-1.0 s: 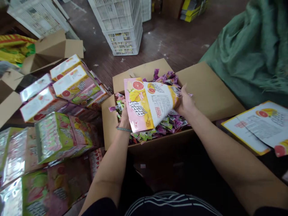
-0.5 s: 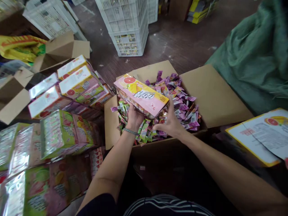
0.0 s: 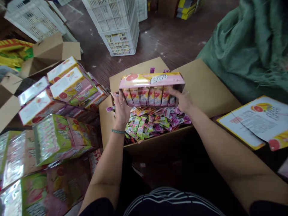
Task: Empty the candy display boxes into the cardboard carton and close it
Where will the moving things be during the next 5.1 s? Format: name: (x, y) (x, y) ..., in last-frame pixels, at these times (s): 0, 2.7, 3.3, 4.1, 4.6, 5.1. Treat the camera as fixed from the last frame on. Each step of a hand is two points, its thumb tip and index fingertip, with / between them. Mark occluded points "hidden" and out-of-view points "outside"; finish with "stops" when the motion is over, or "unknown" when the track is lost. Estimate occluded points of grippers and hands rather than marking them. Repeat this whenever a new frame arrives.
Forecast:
pink and yellow grapefruit candy display box: (152, 89) (130, 82) (85, 78) (72, 93) (72, 97) (69, 94)
left hand: (110, 91)/(125, 84) (104, 96)/(114, 93) (74, 109)/(90, 104) (62, 119)/(78, 111) (61, 122)/(76, 116) (61, 122)/(75, 116)
right hand: (167, 90)/(165, 77) (168, 85)/(164, 74) (138, 132)/(137, 121) (135, 125)/(133, 109) (131, 100)/(129, 95) (122, 103)/(122, 94)

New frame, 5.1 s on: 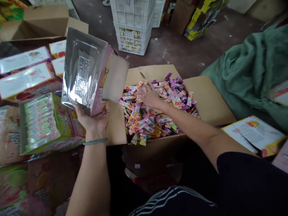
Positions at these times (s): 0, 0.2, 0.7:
pink and yellow grapefruit candy display box: (90, 72) (96, 76) (101, 69)
left hand: (73, 102)/(88, 99) (79, 102)/(93, 99) (84, 96)/(101, 90)
right hand: (136, 97)/(137, 89) (128, 124)/(128, 111) (133, 114)/(132, 101)

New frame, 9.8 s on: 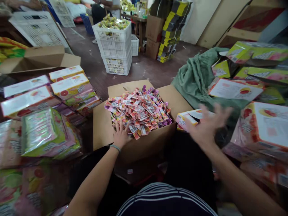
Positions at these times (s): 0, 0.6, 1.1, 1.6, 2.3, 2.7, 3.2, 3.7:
peach-colored candy display box: (265, 128) (182, 100) (182, 100) (182, 100) (214, 99) outside outside outside
white and yellow display box with torn flap: (189, 119) (189, 119) (189, 119) (189, 119) (189, 119) (189, 119) (204, 111) hidden
left hand: (132, 139)/(128, 122) (125, 129)/(123, 116) (126, 123)/(125, 116) (125, 117)/(125, 109) (146, 123)/(143, 116) (147, 124)/(143, 117) (149, 121)/(143, 115) (143, 124)/(141, 115)
right hand: (183, 122)/(199, 105) (142, 116)/(142, 112) (141, 117)/(140, 113) (145, 106)/(144, 97) (214, 95)/(212, 94) (241, 99)/(258, 92) (197, 119)/(196, 117) unknown

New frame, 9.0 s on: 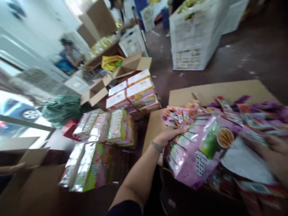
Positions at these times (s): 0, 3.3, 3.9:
purple passion fruit candy display box: (202, 150) (241, 125) (235, 117)
left hand: (189, 130)/(187, 128) (174, 106)/(184, 105) (190, 109)/(199, 104)

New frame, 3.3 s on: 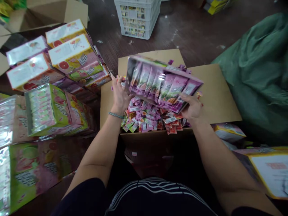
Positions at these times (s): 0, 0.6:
purple passion fruit candy display box: (163, 84) (160, 78)
left hand: (114, 75)/(126, 74) (127, 75)/(136, 70)

